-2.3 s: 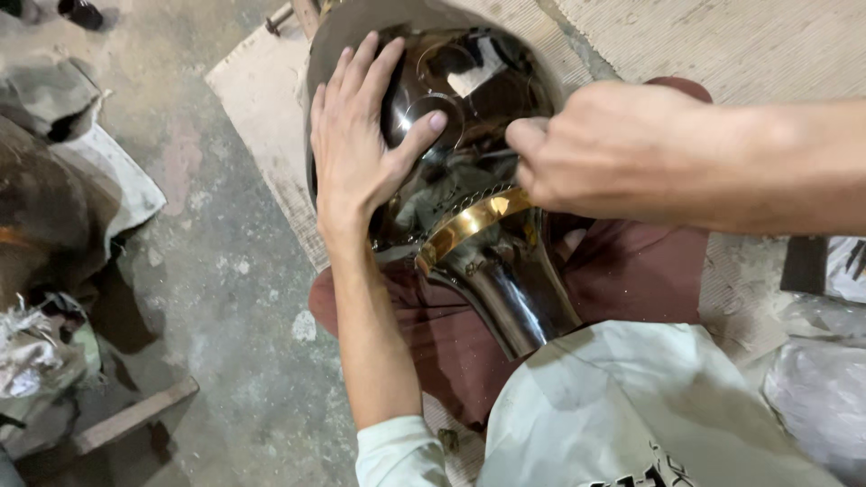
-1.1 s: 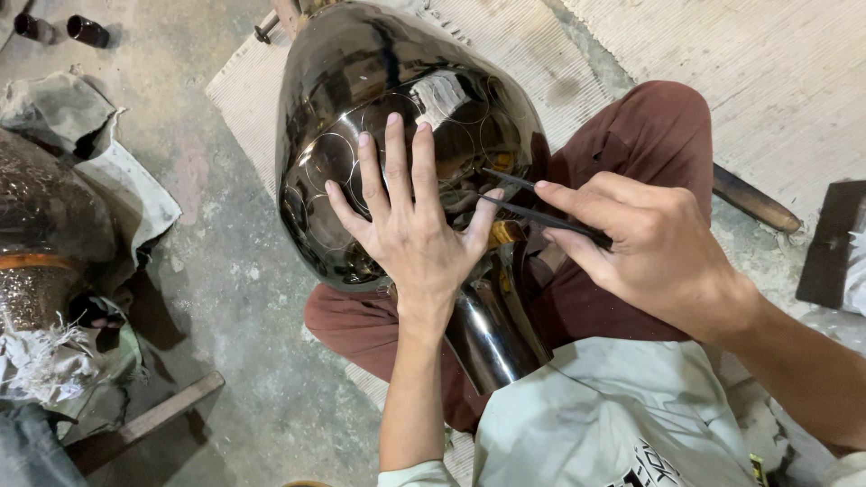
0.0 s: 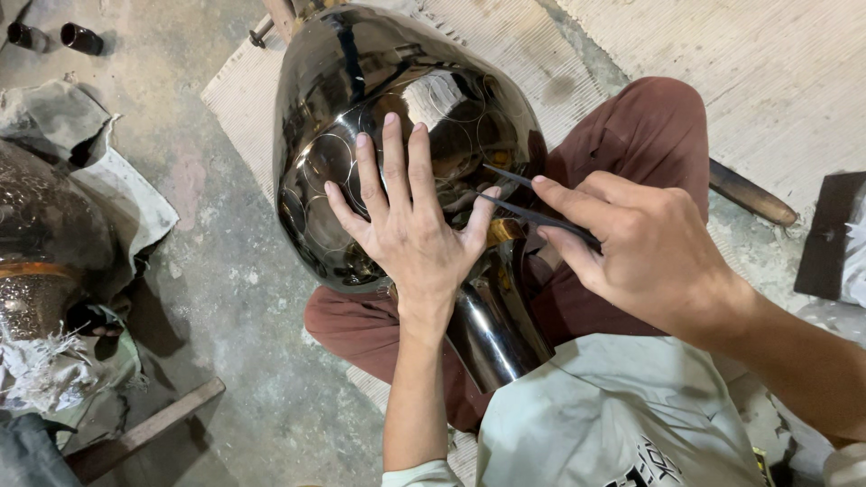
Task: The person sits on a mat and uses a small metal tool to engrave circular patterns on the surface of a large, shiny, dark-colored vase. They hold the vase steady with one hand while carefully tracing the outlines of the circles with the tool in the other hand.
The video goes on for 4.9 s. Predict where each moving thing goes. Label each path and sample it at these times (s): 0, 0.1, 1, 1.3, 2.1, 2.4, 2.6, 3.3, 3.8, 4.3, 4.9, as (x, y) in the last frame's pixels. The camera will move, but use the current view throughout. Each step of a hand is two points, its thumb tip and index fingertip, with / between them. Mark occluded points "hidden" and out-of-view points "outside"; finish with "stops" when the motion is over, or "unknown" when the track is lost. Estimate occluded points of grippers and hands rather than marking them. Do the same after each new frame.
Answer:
small two-pronged metal compass tool: (541, 207) (542, 208) (532, 175) (525, 177) (536, 190) (533, 188) (531, 189) (519, 183) (520, 183) (541, 169) (531, 184)
right hand: (544, 240)/(535, 183) (543, 239)/(534, 184) (554, 185)/(513, 162) (560, 185)/(518, 166) (550, 223)/(543, 168) (551, 221)/(544, 169) (547, 222)/(540, 169) (546, 208)/(527, 159) (547, 209)/(530, 161) (531, 197)/(504, 171) (544, 215)/(534, 164)

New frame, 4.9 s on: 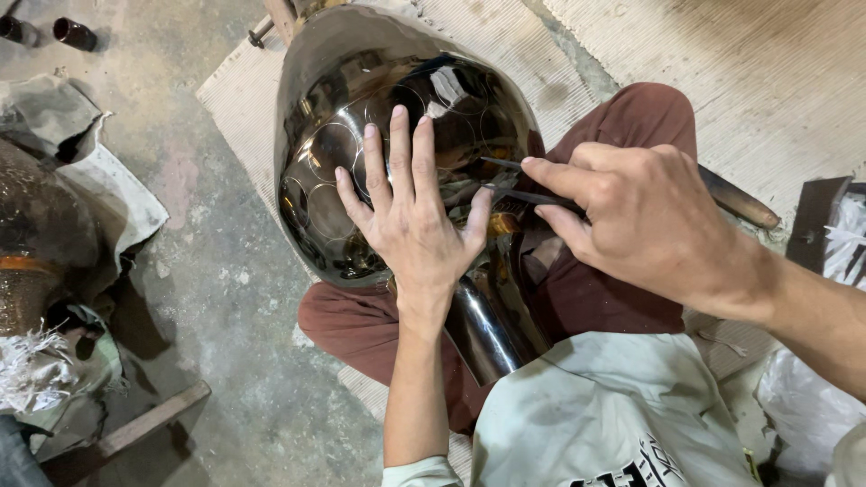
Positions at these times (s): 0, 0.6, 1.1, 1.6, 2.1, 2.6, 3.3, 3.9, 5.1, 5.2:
small two-pronged metal compass tool: (528, 184) (523, 181) (497, 180) (535, 199) (493, 169) (497, 160) (521, 169) hidden (554, 192) (562, 186)
left hand: (485, 188)/(421, 116) (482, 188)/(418, 115) (483, 197)/(423, 113) (470, 215)/(431, 128) (483, 197)/(424, 115) (484, 179)/(419, 102) (483, 176)/(424, 94) (448, 186)/(383, 89) (498, 177)/(469, 113) (515, 195)/(502, 148)
right hand: (540, 215)/(531, 165) (536, 210)/(529, 159) (535, 182)/(508, 163) (534, 222)/(537, 208) (542, 181)/(508, 150) (543, 190)/(503, 150) (538, 197)/(519, 149) (517, 170)/(501, 151) (520, 150)/(533, 190) (521, 152)/(539, 191)

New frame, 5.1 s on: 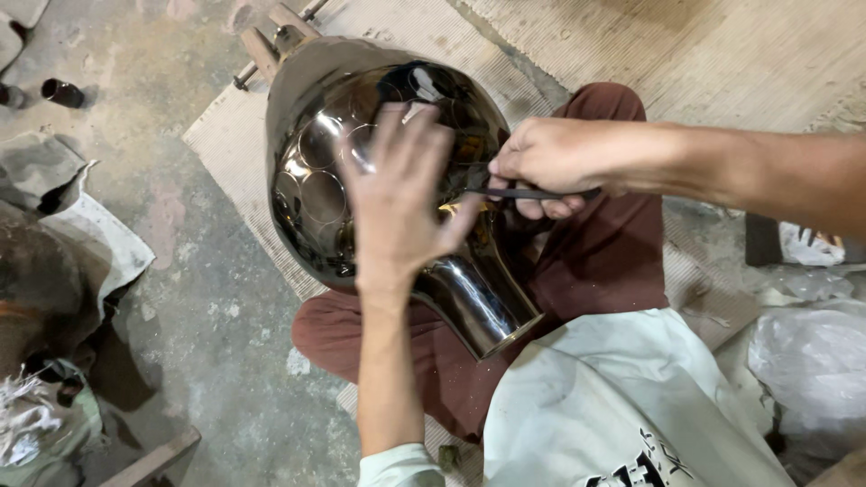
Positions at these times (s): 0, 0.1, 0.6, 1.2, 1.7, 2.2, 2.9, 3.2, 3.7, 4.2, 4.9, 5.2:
small two-pronged metal compass tool: (528, 193) (534, 188) (492, 165) (476, 199) (476, 201) (495, 170) (512, 140) (511, 117) (541, 180) (506, 192) (495, 189) (507, 205)
left hand: (475, 183)/(443, 127) (493, 199)/(476, 157) (479, 179)/(467, 150) (391, 173)/(384, 86) (390, 176)/(381, 86) (389, 183)/(378, 92) (286, 208)/(254, 174) (269, 263)/(259, 218) (351, 245)/(280, 210) (467, 190)/(371, 141) (465, 197)/(371, 142) (465, 224)/(389, 161)
right hand: (493, 159)/(508, 193) (494, 161)/(515, 195) (502, 164)/(474, 152) (509, 234)/(457, 177) (517, 238)/(467, 189) (529, 174)/(527, 156) (503, 129)/(505, 123) (507, 121)/(502, 134) (541, 202)/(527, 149) (525, 220)/(507, 179) (520, 217)/(504, 178) (518, 229)/(495, 217)

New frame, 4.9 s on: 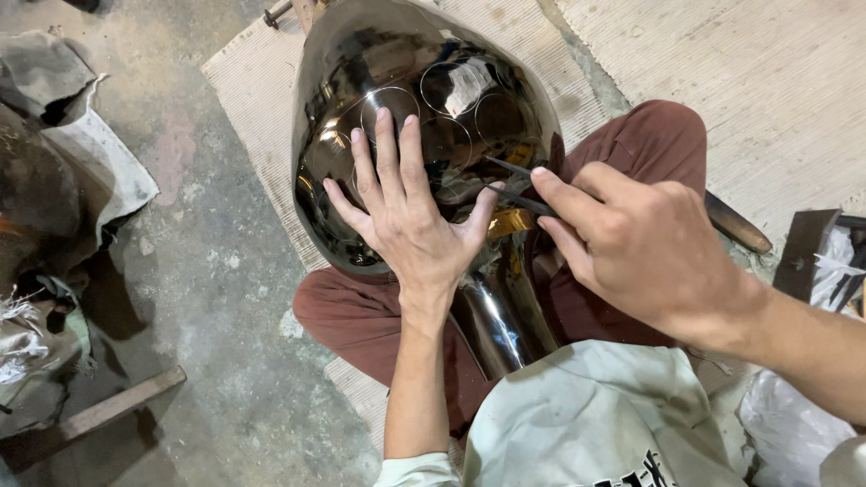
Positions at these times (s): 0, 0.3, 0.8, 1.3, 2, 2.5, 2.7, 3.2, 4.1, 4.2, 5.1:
small two-pronged metal compass tool: (530, 192) (539, 211) (534, 210) (533, 209) (533, 172) (533, 145) (533, 160) (516, 159) (497, 147) (489, 149) hidden
left hand: (495, 191)/(408, 117) (489, 220)/(424, 141) (487, 211)/(427, 140) (488, 211)/(428, 137) (446, 174)/(386, 77) (442, 167)/(391, 73) (445, 162)/(394, 65) (450, 143)/(394, 50) (445, 135)/(401, 30) (446, 136)/(404, 35) (397, 132)/(389, 42)
right hand: (551, 227)/(543, 182) (546, 238)/(524, 222) (548, 238)/(533, 221) (554, 236)/(530, 220) (534, 172)/(510, 154) (577, 152)/(512, 135) (589, 189)/(541, 132) (524, 171)/(537, 194) (517, 165)/(499, 139) (522, 178)/(506, 146) (571, 181)/(556, 159)

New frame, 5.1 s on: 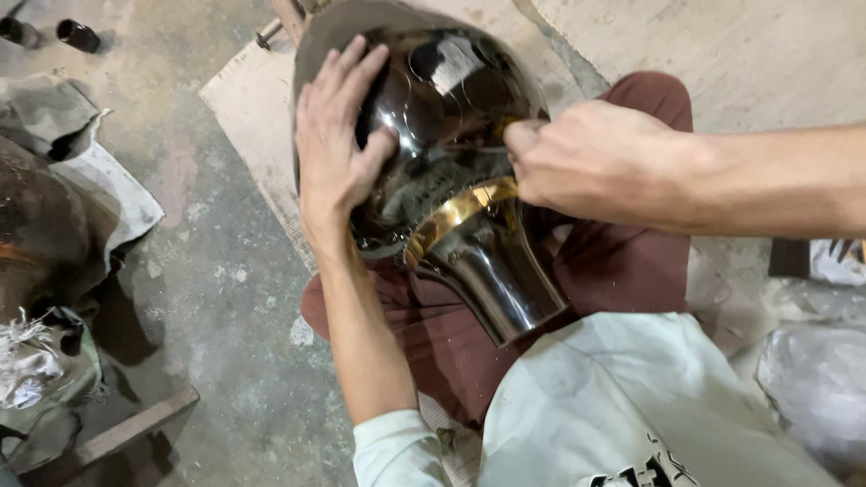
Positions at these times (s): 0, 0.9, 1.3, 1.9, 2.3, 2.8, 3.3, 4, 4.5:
large shiny dark vase with gold bands: (419, 135) (418, 150) (420, 147) (407, 154) (409, 161) (415, 178) (412, 177) (430, 192) (438, 189)
small two-pronged metal compass tool: hidden (612, 125) (629, 112) (666, 86) (587, 52) (459, 10) (508, 19) (681, 120) hidden
left hand: (390, 132)/(375, 49) (583, 337)/(559, 289) (577, 339)/(566, 337) (478, 380)/(479, 363) (465, 327)/(410, 326) (365, 336)/(297, 322) (217, 251)/(211, 259) (213, 279)/(205, 281) (465, 297)/(352, 315)
right hand: (561, 161)/(544, 144) (602, 186)/(610, 137) (614, 169)/(622, 123) (640, 138)/(653, 98) (575, 108)/(580, 67) (467, 54)/(465, 26) (516, 59)/(515, 33) (655, 132)/(680, 116) (606, 88)/(570, 36)

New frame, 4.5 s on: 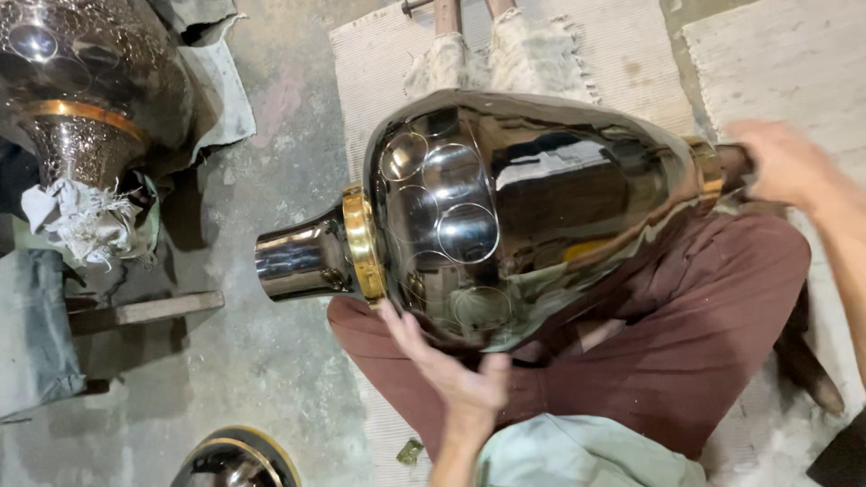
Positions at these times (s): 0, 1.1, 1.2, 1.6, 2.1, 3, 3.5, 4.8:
large shiny dark vase with gold bands: (514, 216) (488, 127) (482, 121) (493, 148) (508, 151) (508, 130) (509, 97) (516, 93)
left hand: (494, 344)/(385, 312) (323, 12)/(306, 29) outside/(321, 5) outside (438, 24)/outside (546, 100)/(451, 20) (530, 21)/outside unknown
right hand: (736, 182)/(726, 112) (716, 288)/(730, 225) (677, 328)/(702, 255) (506, 419)/(555, 353) (512, 411)/(552, 347) (822, 353)/(853, 334) outside (516, 379)/(575, 298)

